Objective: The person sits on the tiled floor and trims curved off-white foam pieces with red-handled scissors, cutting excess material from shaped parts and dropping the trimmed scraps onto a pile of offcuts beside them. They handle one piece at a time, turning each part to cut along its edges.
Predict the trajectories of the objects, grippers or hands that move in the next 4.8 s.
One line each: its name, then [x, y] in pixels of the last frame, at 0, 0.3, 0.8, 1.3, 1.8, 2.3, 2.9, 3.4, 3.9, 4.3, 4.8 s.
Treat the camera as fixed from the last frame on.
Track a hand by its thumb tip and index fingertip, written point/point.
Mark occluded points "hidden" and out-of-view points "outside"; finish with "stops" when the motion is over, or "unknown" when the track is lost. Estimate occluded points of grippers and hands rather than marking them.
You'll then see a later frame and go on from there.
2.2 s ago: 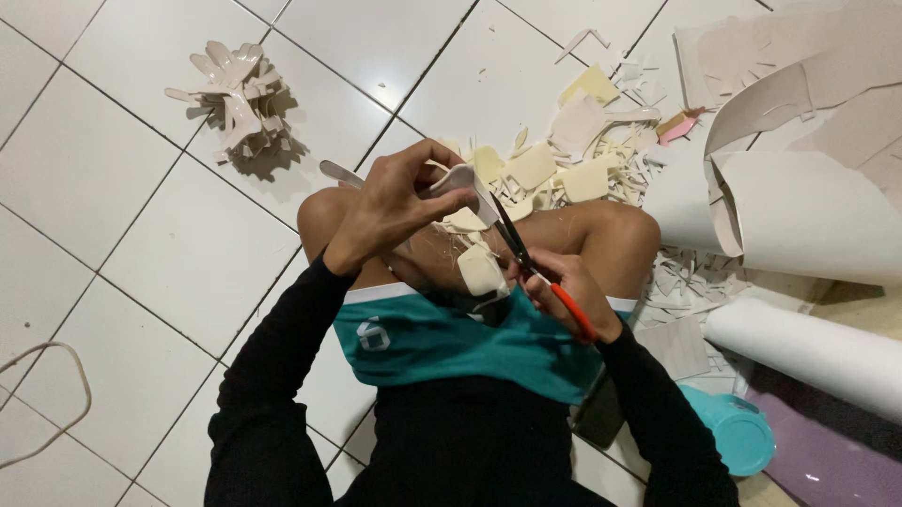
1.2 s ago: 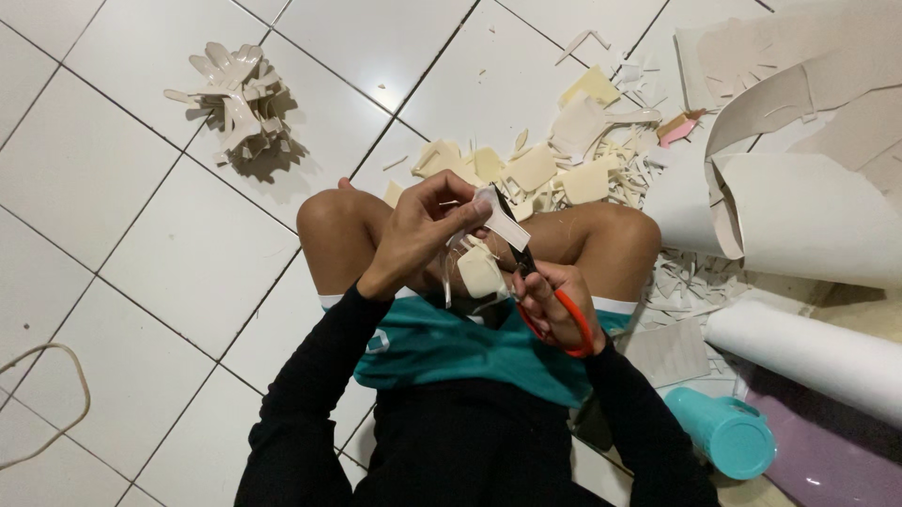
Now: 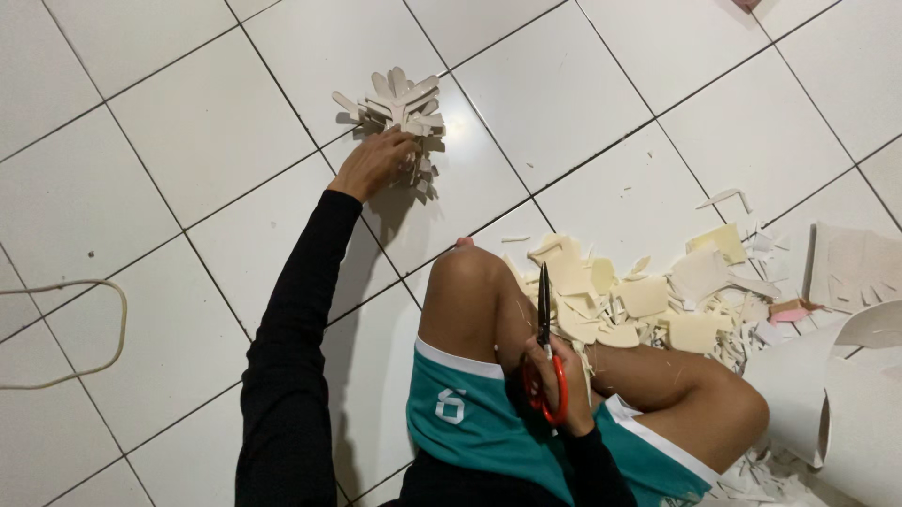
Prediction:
red-handled scissors: [544, 342] [581, 355] [697, 424] [686, 413] [670, 398] [735, 416] [743, 420] [693, 426] [747, 404] [735, 403] [646, 426]
off-white foam strap with excess panel: [702, 275] [702, 275] [702, 275] [699, 253] [726, 377] [710, 421] [722, 368] [721, 400] [761, 352] [750, 360] [740, 318]
left hand: [411, 161]/[420, 148] [478, 195]/[494, 193] [670, 298]/[677, 293] [675, 261]/[689, 257] [692, 315]/[693, 311] [679, 362]/[693, 358] [653, 340]/[652, 316] [658, 362]/[660, 334] [673, 394]/[702, 377] [684, 369]/[677, 361] [662, 324]/[663, 321]
right hand: [531, 342]/[527, 356] [559, 357]/[561, 356] [684, 414]/[670, 417] [675, 404]/[658, 403] [699, 420]/[633, 393] [703, 405]/[705, 389] [704, 407]/[738, 398] [650, 429]/[711, 428] [681, 394]/[711, 381] [676, 393]/[706, 384] [673, 444]/[614, 429]

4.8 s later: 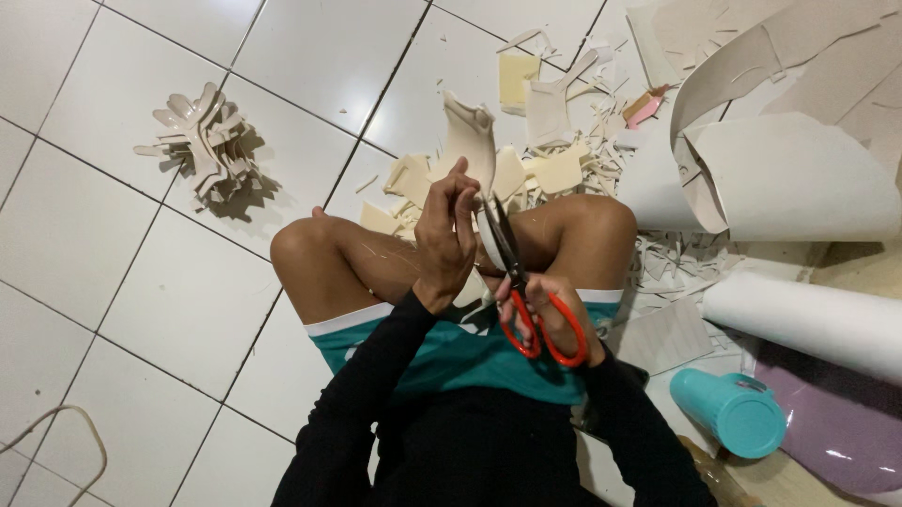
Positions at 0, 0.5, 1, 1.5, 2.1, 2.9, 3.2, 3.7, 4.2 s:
red-handled scissors: [516, 277] [521, 279] [587, 218] [560, 247] [536, 279] [550, 263] [541, 243] [488, 275] [488, 275]
off-white foam strap with excess panel: [471, 152] [465, 158] [520, 227] [520, 243] [492, 251] [496, 251] [494, 204] [391, 180] [389, 188]
left hand: [468, 189]/[470, 186] [463, 196]/[466, 187] [500, 246]/[502, 248] [515, 214]/[513, 203] [483, 209]/[482, 195] [487, 218]/[486, 200] [497, 245]/[479, 216] [418, 194]/[423, 186] [423, 201]/[430, 194]
right hand: [531, 280]/[503, 294] [550, 277]/[510, 304] [536, 225]/[564, 209] [524, 226]/[547, 224] [550, 293]/[521, 291] [517, 296]/[528, 272] [504, 246]/[524, 218] [494, 276]/[473, 285] [495, 282]/[477, 290]

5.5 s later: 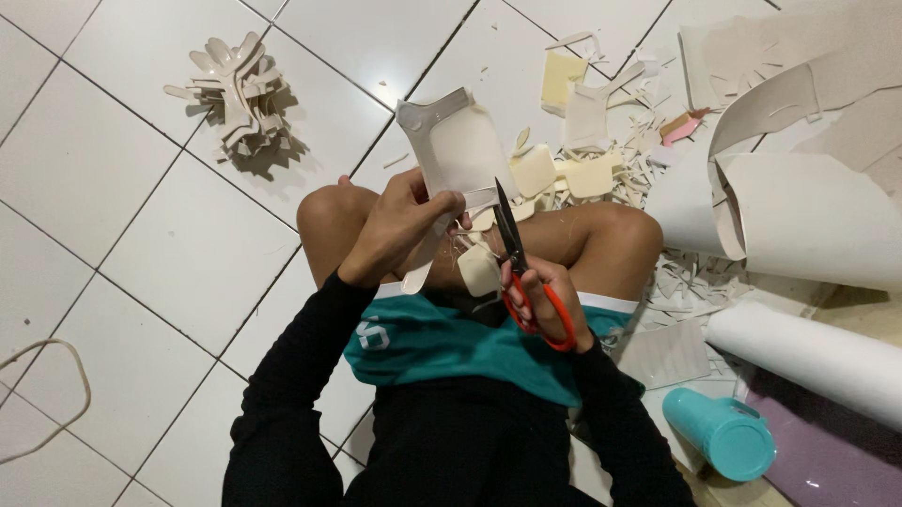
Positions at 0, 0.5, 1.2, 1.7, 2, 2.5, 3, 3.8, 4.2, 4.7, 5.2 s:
red-handled scissors: [519, 265] [518, 274] [516, 278] [520, 282] [517, 280] [514, 262] [507, 267] [514, 270] [518, 246] [522, 242] [516, 255]
off-white foam strap with excess panel: [445, 158] [472, 147] [501, 173] [499, 173] [490, 162] [497, 185] [487, 192] [486, 203] [512, 221] [516, 218] [442, 211]
left hand: [458, 196]/[465, 198] [447, 188]/[439, 157] [467, 216]/[466, 172] [479, 222]/[475, 189] [465, 193]/[478, 168] [485, 223]/[479, 162] [472, 189]/[473, 166] [467, 177]/[470, 150] [485, 210]/[478, 206] [485, 211]/[479, 204] [453, 186]/[442, 187]
right hand: [532, 276]/[506, 286] [522, 289]/[509, 295] [517, 293]/[508, 299] [517, 296]/[517, 310] [518, 290]/[511, 305] [521, 274]/[501, 284] [512, 283]/[502, 300] [517, 280]/[508, 300] [529, 267]/[496, 240] [525, 253]/[498, 254] [515, 269]/[500, 267]

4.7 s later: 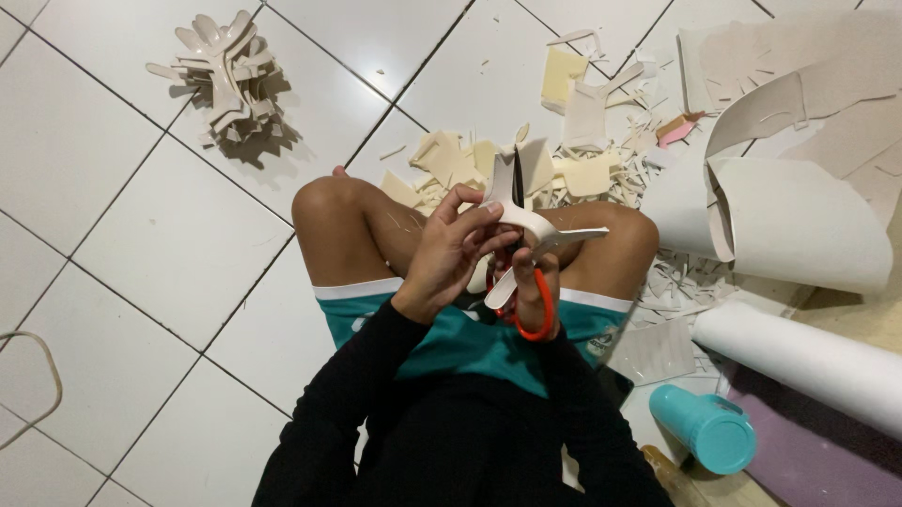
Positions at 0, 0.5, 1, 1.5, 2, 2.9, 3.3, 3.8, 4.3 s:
red-handled scissors: [523, 239] [517, 252] [533, 254] [524, 275] [519, 281] [576, 228] [576, 228] [571, 235] [566, 217]
off-white foam strap with excess panel: [519, 215] [445, 206] [446, 189] [451, 200] [454, 197] [460, 209] [471, 203] [445, 202] [475, 208]
left hand: [488, 207]/[482, 200] [457, 180]/[445, 181] [464, 189]/[456, 175] [468, 210]/[451, 188] [452, 188]/[442, 184] [476, 251]/[480, 264] [458, 216]/[462, 184] [432, 202]/[449, 190] [427, 191]/[465, 179]
right hand: [527, 251]/[498, 251] [518, 267]/[499, 264] [529, 260]/[517, 270] [519, 288]/[523, 296] [527, 292]/[506, 300] [527, 237]/[542, 213] [528, 230]/[549, 218] [549, 230]/[545, 230] [520, 228]/[537, 214]

